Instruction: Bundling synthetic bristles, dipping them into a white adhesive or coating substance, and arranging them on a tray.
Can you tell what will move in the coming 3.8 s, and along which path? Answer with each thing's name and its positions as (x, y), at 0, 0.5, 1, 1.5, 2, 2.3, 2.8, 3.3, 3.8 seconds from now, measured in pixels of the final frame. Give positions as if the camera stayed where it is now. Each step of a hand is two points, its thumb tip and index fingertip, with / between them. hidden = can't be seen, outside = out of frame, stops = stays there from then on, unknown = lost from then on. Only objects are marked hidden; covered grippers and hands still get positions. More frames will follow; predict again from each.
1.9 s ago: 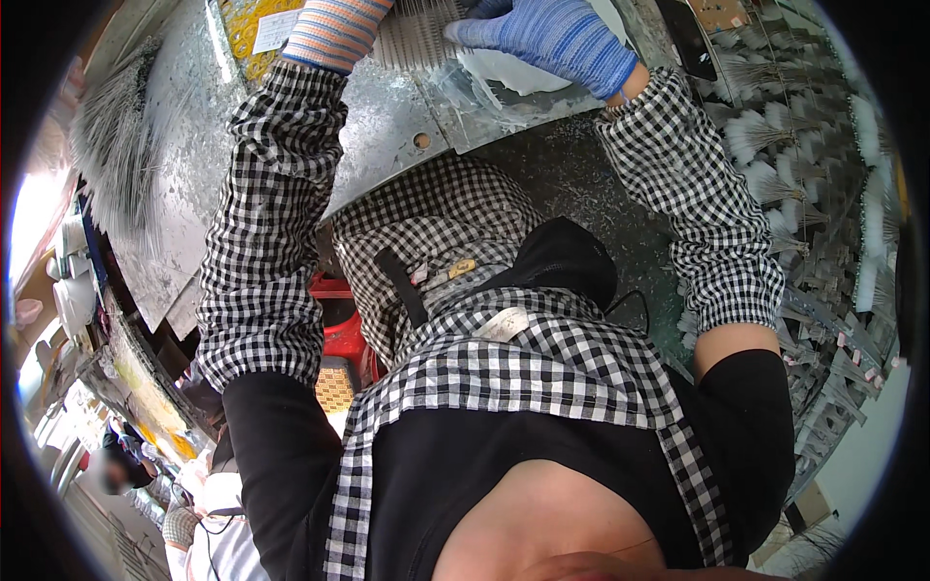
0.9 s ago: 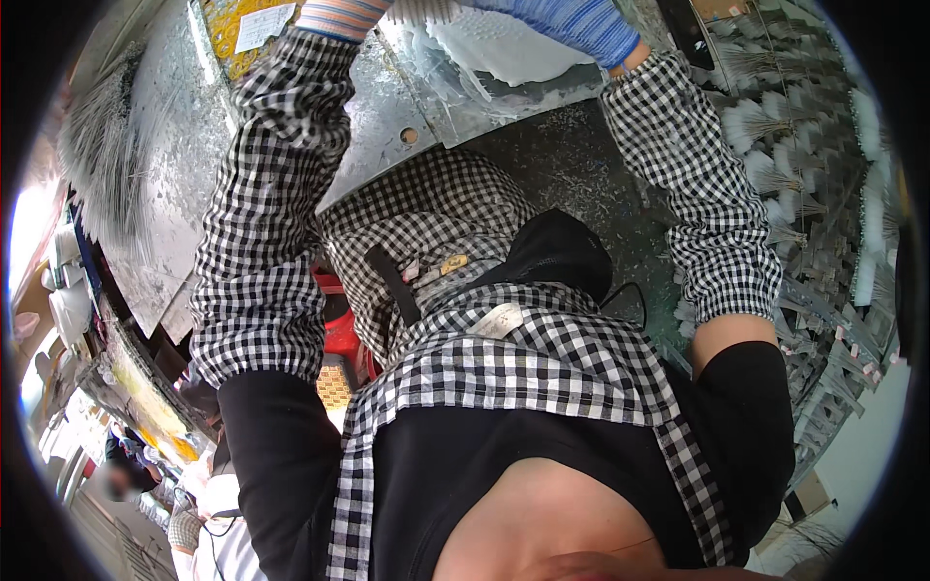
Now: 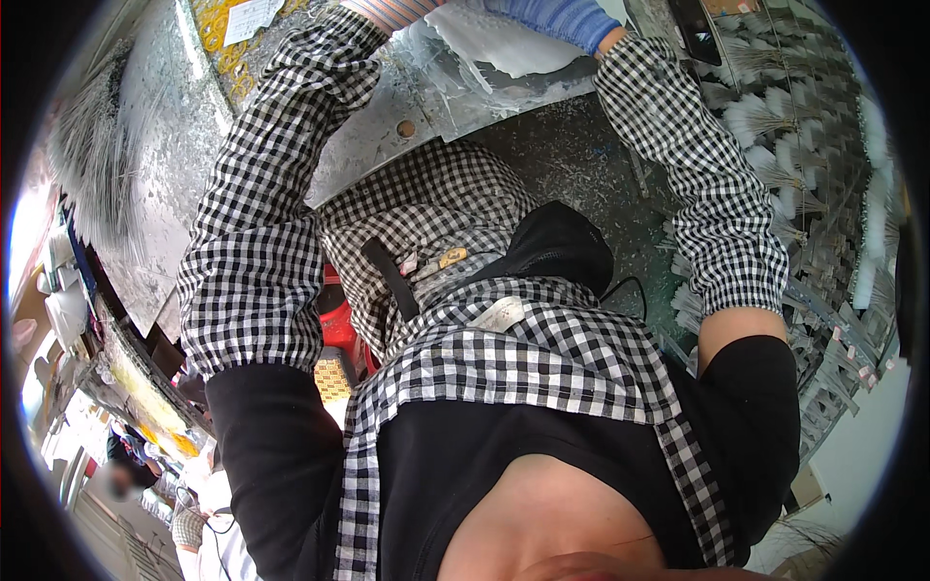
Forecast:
tied gray bristle bundle with white tips: hidden hidden hidden hidden hidden outside (223, 65) (251, 92) (260, 99)
left hand: outside outside outside outside outside outside (264, 80)/(291, 35) (272, 114)/(290, 76) (225, 147)/(247, 106)
right hand: outside outside outside outside (488, 2)/outside (473, 3)/outside (561, 55)/(573, 38) (488, 105)/(504, 84) (473, 115)/(484, 93)

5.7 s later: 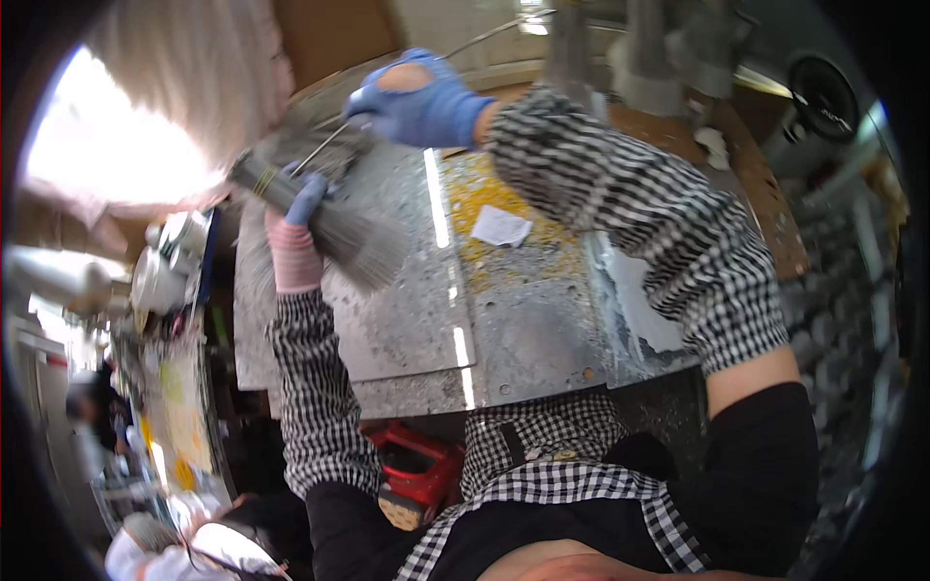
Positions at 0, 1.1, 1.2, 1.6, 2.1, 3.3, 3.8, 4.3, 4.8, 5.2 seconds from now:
tied gray bristle bundle with white tips: (323, 221) (554, 49) (539, 44) (506, 121) stops
left hand: (333, 176)/(322, 162) (571, 60)/(530, 43) (588, 63)/(531, 32) (373, 352)/(380, 335) (331, 388)/(336, 380) (356, 275)/(362, 258) (313, 241)/(298, 215) (310, 266)/(297, 233) (316, 267)/(315, 239) (316, 258)/(311, 232)
right hand: (367, 120)/(368, 111) (562, 6)/outside (579, 0)/outside (481, 181)/(457, 160) (394, 249)/(389, 242) (383, 271)/(383, 275) (359, 302)/(355, 284) (341, 291)/(330, 269) (342, 289)/(320, 272) (345, 289)/(329, 260)

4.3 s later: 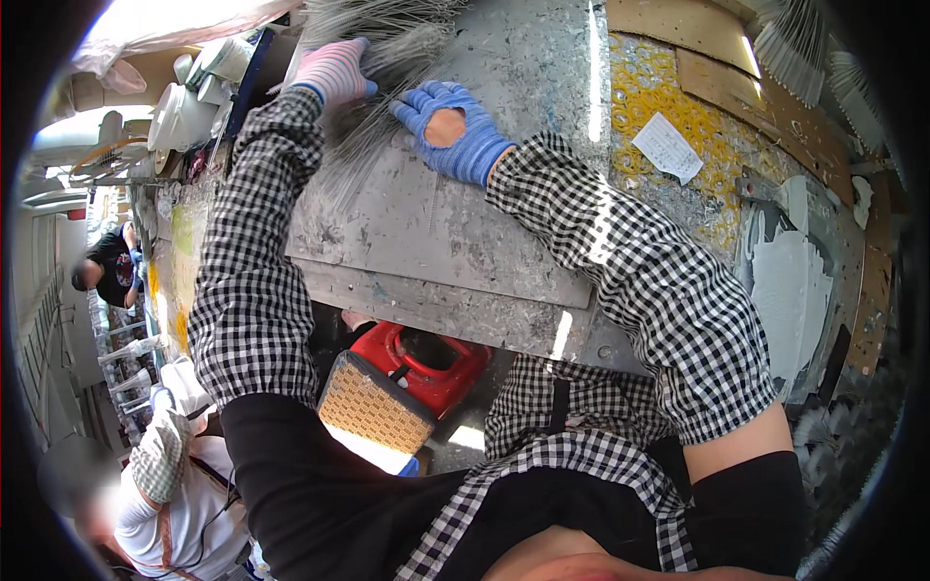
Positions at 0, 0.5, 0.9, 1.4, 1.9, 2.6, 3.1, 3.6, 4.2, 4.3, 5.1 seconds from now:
untied gray bristle bundle: (381, 84) (382, 81) (390, 81) (372, 74) (271, 257) (506, 410) (508, 379) (440, 355) (388, 236) (370, 241) (446, 270)
left hand: (369, 90)/(359, 43) (379, 93)/(385, 54) (382, 79)/(382, 42) (359, 85)/(354, 39) (297, 245)/(291, 225) (489, 404)/(517, 393) (509, 356)/(547, 302) (442, 334)/(437, 312) (356, 203)/(370, 190) (331, 209)/(342, 214) (414, 235)/(417, 226)
right hand: (410, 134)/(399, 99) (413, 131)/(384, 101) (416, 131)/(402, 87) (417, 126)/(407, 84) (433, 116)/(427, 95) (524, 325)/(516, 282) (736, 356)/(726, 322) (468, 159)/(455, 144) (442, 178)/(423, 172) (464, 158)/(448, 150) (389, 84)/(366, 56)

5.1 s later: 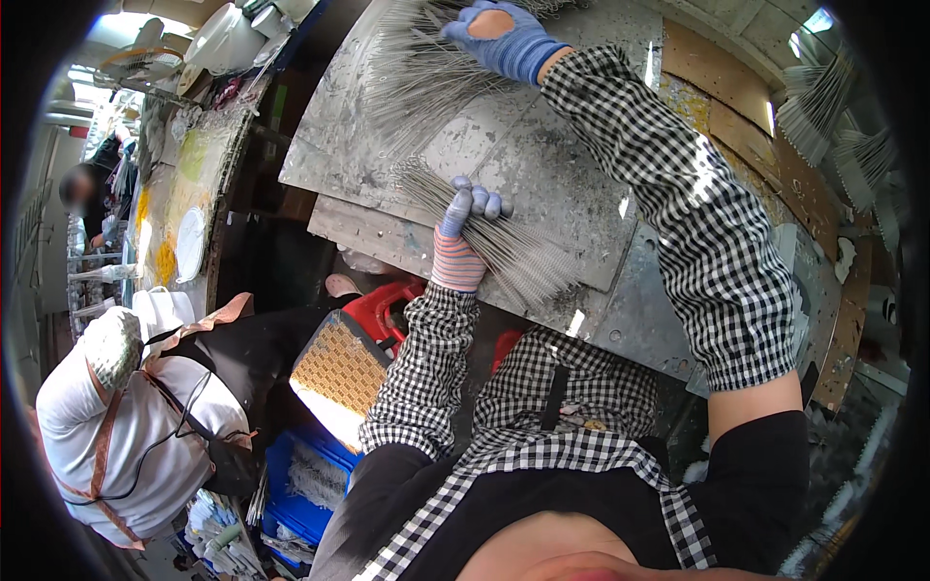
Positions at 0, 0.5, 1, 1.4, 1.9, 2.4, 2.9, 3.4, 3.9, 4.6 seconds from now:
untied gray bristle bundle: (484, 232) (488, 233) (501, 229) (500, 243) (503, 305) (513, 310) (548, 335) (548, 326) (548, 344) (547, 359)
left hand: (463, 192)/(465, 185) (466, 193)/(468, 184) (468, 188)/(496, 171) (486, 205)/(495, 191) (505, 278)/(491, 247) (530, 311)/(518, 278) (573, 357)/(575, 316) (567, 321)/(571, 261) (559, 355)/(575, 300) (573, 381)/(584, 340)
right hand: (464, 56)/(450, 27) (502, 95)/(497, 67) (509, 170)/(508, 154) (498, 163)/(491, 148) (478, 163)/(469, 150) (572, 281)/(563, 259) (599, 220)/(592, 201) (588, 418)/(579, 405) (604, 200)/(590, 183) (725, 186)/(698, 173)

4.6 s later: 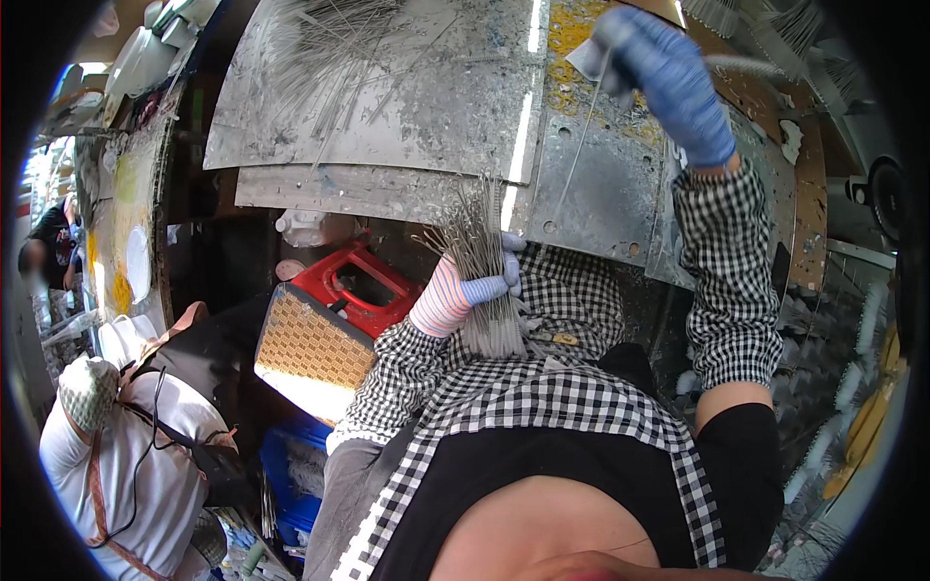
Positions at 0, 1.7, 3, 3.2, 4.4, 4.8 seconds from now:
untied gray bristle bundle: (481, 269) (366, 166) (353, 75) (352, 78) (390, 67) (604, 122)
left hand: (513, 284)/(518, 244) (416, 150)/(406, 135) (384, 97)/(361, 50) (392, 110)/(372, 45) (405, 83)/(400, 44) (640, 186)/(645, 122)
right hand: (613, 43)/(583, 41) (471, 76)/(465, 56) (366, 140)/(364, 146) (364, 123)/(360, 125) (485, 178)/(491, 155) (563, 198)/(580, 128)

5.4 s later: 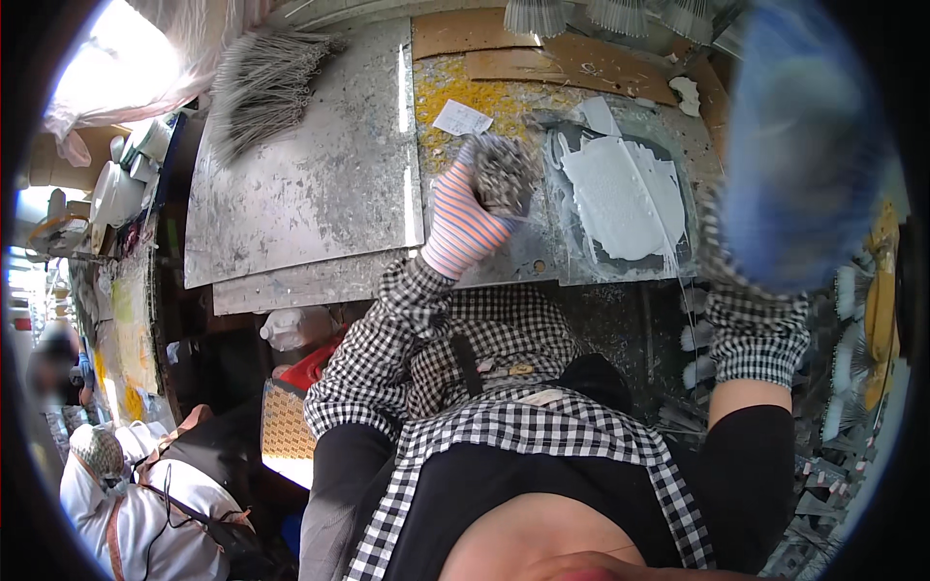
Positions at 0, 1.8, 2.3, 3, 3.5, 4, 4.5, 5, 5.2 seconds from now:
untied gray bristle bundle: (497, 182) (494, 263) (485, 270) (500, 260) (486, 255) (579, 224) (483, 279) (485, 267) (483, 287)
left hand: (519, 184)/(513, 159) (489, 283)/(480, 232) (495, 335)/(493, 320) (408, 341)/(408, 326) (385, 352)/(388, 334) (370, 340)/(374, 329) (494, 340)/(496, 336) (535, 373)/(508, 320) (519, 362)/(490, 305)
right hand: (511, 145)/(446, 50) (491, 281)/(495, 220) (497, 345)/(492, 309) (581, 314)/(575, 300) (567, 283)/(563, 262) (575, 293)/(576, 279) (496, 334)/(497, 326) (498, 351)/(493, 306) (504, 362)/(494, 340)

